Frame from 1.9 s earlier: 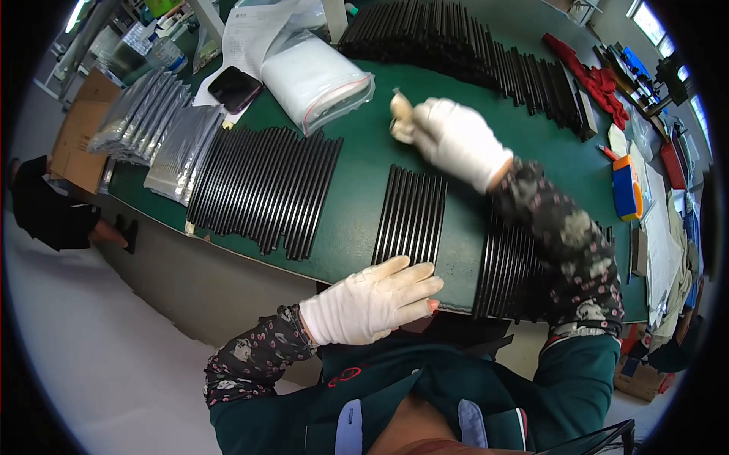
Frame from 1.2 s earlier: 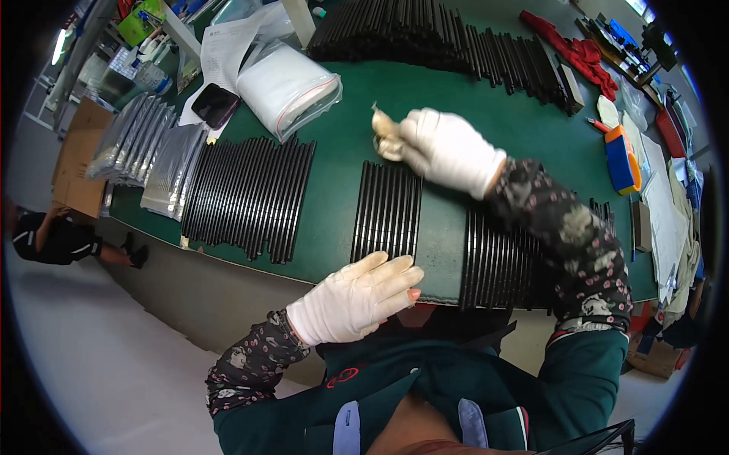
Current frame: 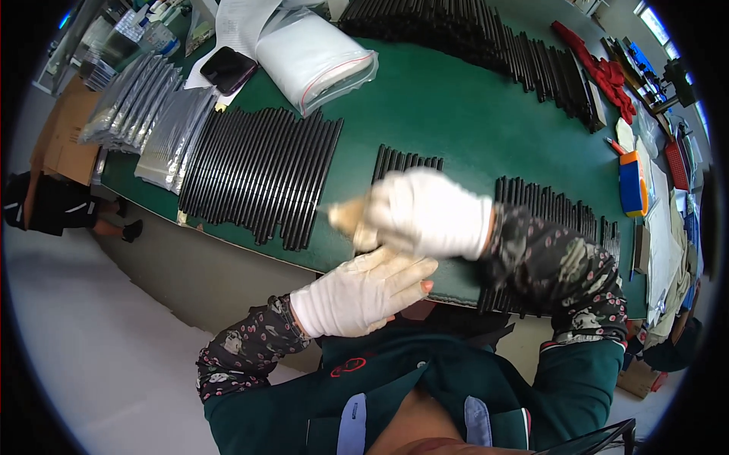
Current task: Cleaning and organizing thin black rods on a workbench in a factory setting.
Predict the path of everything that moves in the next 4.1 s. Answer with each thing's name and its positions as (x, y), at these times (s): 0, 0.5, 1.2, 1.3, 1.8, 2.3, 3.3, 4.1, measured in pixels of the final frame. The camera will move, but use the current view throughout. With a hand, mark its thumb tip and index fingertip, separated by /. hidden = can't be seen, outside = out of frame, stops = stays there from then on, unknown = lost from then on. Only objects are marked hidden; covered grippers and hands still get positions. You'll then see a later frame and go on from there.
beige wiping cloth: (354, 221) (432, 116) (546, 150) (550, 147) (536, 154) (484, 143) (456, 149) (479, 127)
batch of thin black rods: (401, 202) (404, 209) (392, 222) stops
batch of thin black rods: (510, 233) (510, 233) (495, 235) (486, 232) (481, 231) (480, 232) (475, 237) (473, 232)
left hand: (387, 321)/(422, 286) (384, 317)/(426, 281) (468, 330)/(506, 287) (473, 336)/(512, 293) (483, 316)/(500, 289) (458, 332)/(500, 297) (457, 329)/(495, 300) (455, 321)/(493, 294)
right hand: (377, 210)/(379, 201) (443, 133)/(453, 123) (550, 166)/(561, 161) (554, 159)/(562, 154) (544, 166)/(553, 162) (488, 171)/(493, 163) (470, 174)/(473, 169) (477, 150)/(491, 145)

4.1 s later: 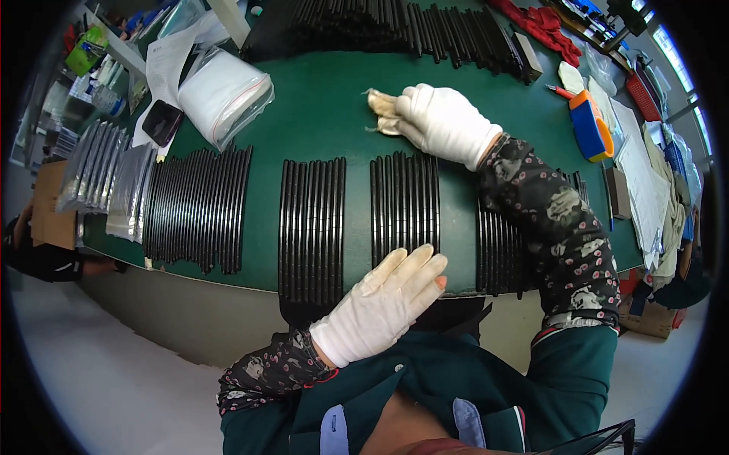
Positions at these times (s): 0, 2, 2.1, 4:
beige wiping cloth: (386, 113) (336, 243) (341, 169) (337, 214)
batch of thin black rods: (406, 222) (381, 220) (383, 226) (372, 220)
left hand: (411, 314)/(441, 281) (391, 328)/(419, 284) (392, 331)/(422, 284) (387, 337)/(418, 289)
right hand: (390, 136)/(405, 127) (361, 181)/(370, 179) (358, 173)/(369, 163) (368, 186)/(378, 179)

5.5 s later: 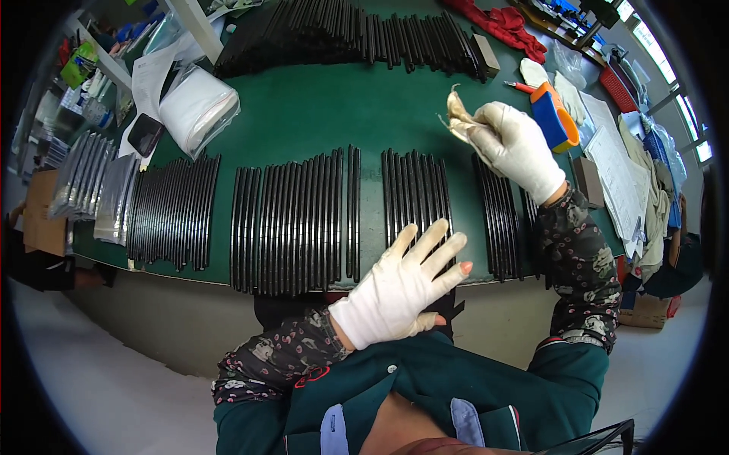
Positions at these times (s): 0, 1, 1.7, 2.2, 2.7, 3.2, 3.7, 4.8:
beige wiping cloth: (461, 121) (379, 137) (380, 117) (363, 237) (376, 134) (359, 142) (439, 117) (339, 195)
batch of thin black rods: (417, 214) (409, 213) (410, 211) (403, 212) (405, 215) (407, 219) (393, 213) hidden
left hand: (437, 324)/(465, 264) (419, 329)/(450, 284) (414, 327)/(450, 281) (404, 331)/(437, 284) (404, 328)/(438, 282) (406, 318)/(439, 276) (409, 324)/(431, 262) (398, 336)/(434, 292)
right hand: (466, 130)/(480, 129) (393, 162)/(404, 157) (387, 137)/(391, 128) (388, 231)/(391, 217) (386, 156)/(396, 146) (366, 151)/(377, 140) (444, 118)/(452, 120) (354, 193)/(367, 181)

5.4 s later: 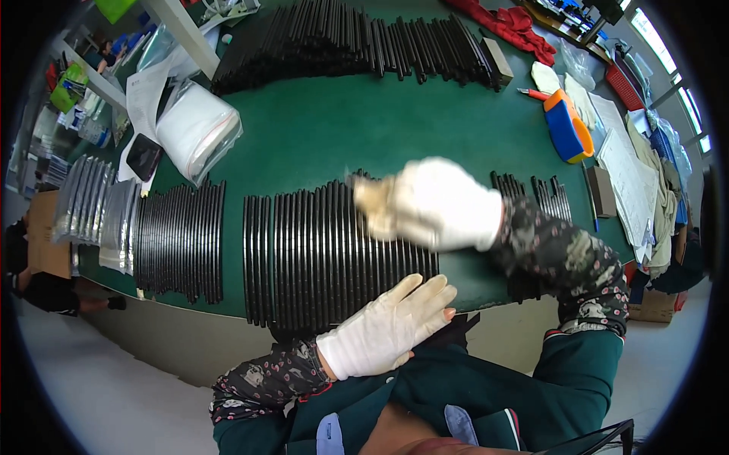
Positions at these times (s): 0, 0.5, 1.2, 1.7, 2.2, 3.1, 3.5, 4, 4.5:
beige wiping cloth: (375, 205) (489, 123) (522, 149) (440, 171) (424, 189) (437, 248) (401, 277) (426, 158) (476, 122)
batch of thin black rods: (513, 216) (513, 216) (487, 237) (466, 237) (468, 244) (453, 237) (451, 233) (457, 237) (466, 238)
left hand: (408, 357)/(447, 312) (440, 361)/(478, 310) (476, 347)/(511, 293) (452, 348)/(488, 307) (447, 349)/(485, 308) (443, 349)/(480, 304) (438, 347)/(478, 307) (441, 337)/(478, 304) (440, 347)/(478, 303)
right hand: (395, 232)/(409, 216) (499, 130)/(507, 130) (528, 165)/(531, 161) (445, 204)/(453, 192) (438, 189)/(451, 176) (453, 248)/(458, 237) (422, 252)/(440, 248) (434, 182)/(443, 168) (487, 128)/(491, 128)

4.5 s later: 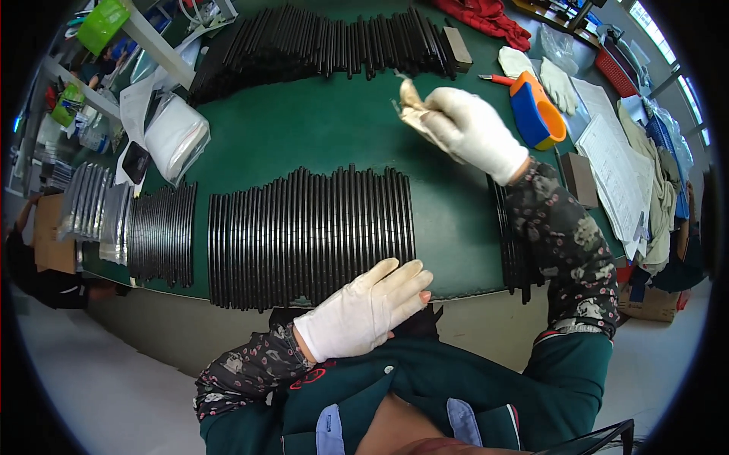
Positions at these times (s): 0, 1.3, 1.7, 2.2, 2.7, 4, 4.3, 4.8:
beige wiping cloth: (416, 111) (468, 216) (480, 219) (422, 243) (396, 226) (381, 237) (374, 158) (370, 234)
batch of thin black rods: (514, 239) (445, 228) (448, 229) (448, 229) (445, 231) stops
left hand: (389, 338)/(425, 295) (446, 332)/(454, 261) (446, 311)/(452, 256) (448, 330)/(481, 291) (445, 338)/(479, 296) (442, 325)/(478, 290) (440, 324)/(475, 290) (444, 332)/(480, 293)
right hand: (424, 117)/(434, 117) (477, 204)/(474, 214) (483, 193)/(476, 202) (435, 248)/(445, 235) (409, 241)/(417, 226) (399, 226)/(413, 212) (385, 187)/(401, 176) (379, 217)/(389, 198)

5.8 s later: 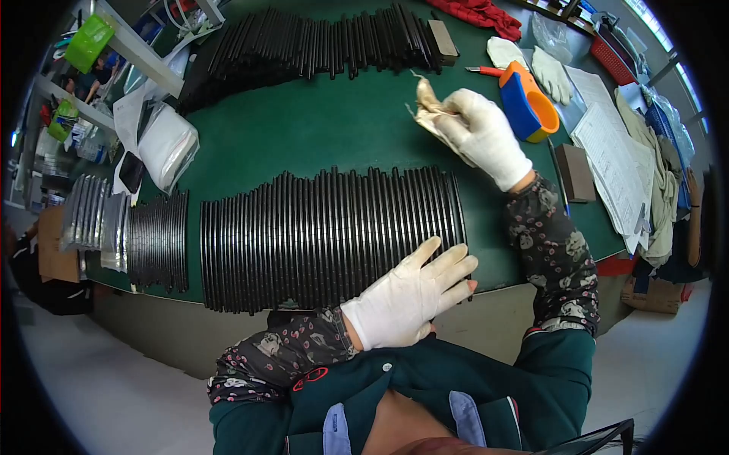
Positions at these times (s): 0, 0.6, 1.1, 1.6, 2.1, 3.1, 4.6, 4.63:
beige wiping cloth: (431, 111) (485, 152) (443, 301) (428, 217) (389, 295) (448, 256) (515, 213) (511, 212)
batch of thin black rods: (437, 223) (440, 238) (439, 244) (451, 250) (445, 245) (457, 246) (462, 238) (462, 238)
left hand: (432, 330)/(470, 286) (433, 199)/(462, 180) (450, 206)/(472, 182) (446, 207)/(473, 184) (452, 204)/(477, 179) (471, 205)/(494, 178) (410, 231)/(446, 182) (411, 202)/(450, 159)
right hand: (439, 123)/(450, 120) (493, 170)/(494, 156) (462, 311)/(454, 301) (433, 261)/(431, 253) (408, 321)/(401, 316) (465, 284)/(461, 282) (531, 207)/(521, 191) (527, 210)/(519, 195)

